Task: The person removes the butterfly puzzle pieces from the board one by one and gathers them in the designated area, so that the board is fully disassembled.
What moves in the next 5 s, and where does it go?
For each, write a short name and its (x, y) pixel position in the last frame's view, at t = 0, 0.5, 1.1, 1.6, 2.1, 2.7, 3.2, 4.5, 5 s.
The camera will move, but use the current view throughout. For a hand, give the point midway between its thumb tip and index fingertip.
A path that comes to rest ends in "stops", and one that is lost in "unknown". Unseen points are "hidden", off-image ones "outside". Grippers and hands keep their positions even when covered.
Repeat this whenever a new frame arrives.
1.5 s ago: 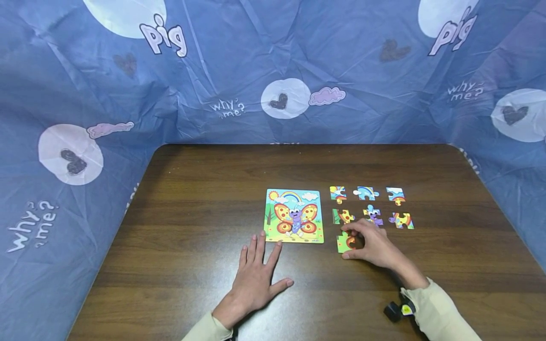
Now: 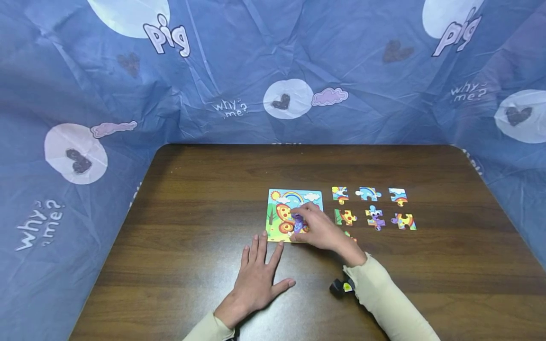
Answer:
puzzle piece with purple butterfly lower body: (295, 232) (296, 232) (296, 232) (297, 230) (297, 229) (297, 228) (300, 224) (355, 226) (377, 231)
right hand: (288, 222) (287, 228) (288, 231) (289, 230) (289, 229) (289, 228) (291, 224) (341, 225) (362, 229)

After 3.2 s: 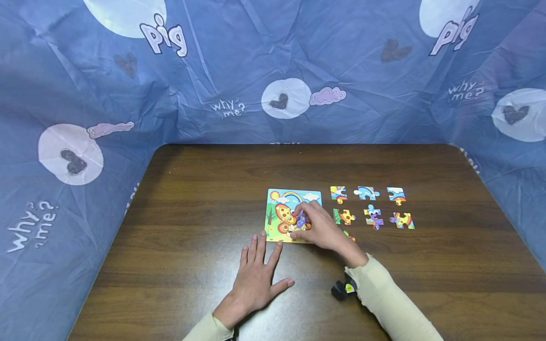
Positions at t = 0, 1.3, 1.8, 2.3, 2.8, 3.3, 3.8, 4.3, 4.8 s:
puzzle piece with purple butterfly lower body: (299, 224) (353, 225) (375, 230) (382, 239) (384, 245) stops
right hand: (290, 224) (339, 224) (361, 229) (368, 238) (370, 244) (370, 244) (368, 244) (368, 228) (337, 214)

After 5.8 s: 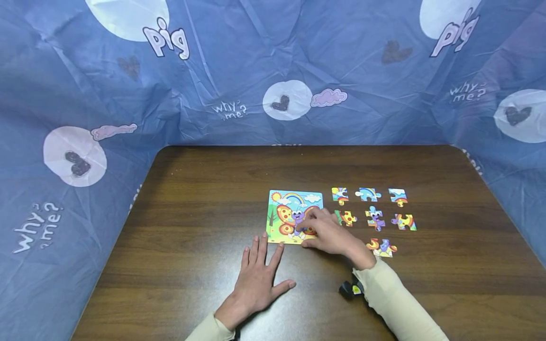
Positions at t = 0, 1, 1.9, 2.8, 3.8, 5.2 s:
corner puzzle piece with round orange wing: (312, 233) (313, 233) (312, 234) (323, 233) (383, 232) (419, 249)
right hand: (294, 234) (299, 226) (299, 230) (311, 228) (367, 225) (401, 243)

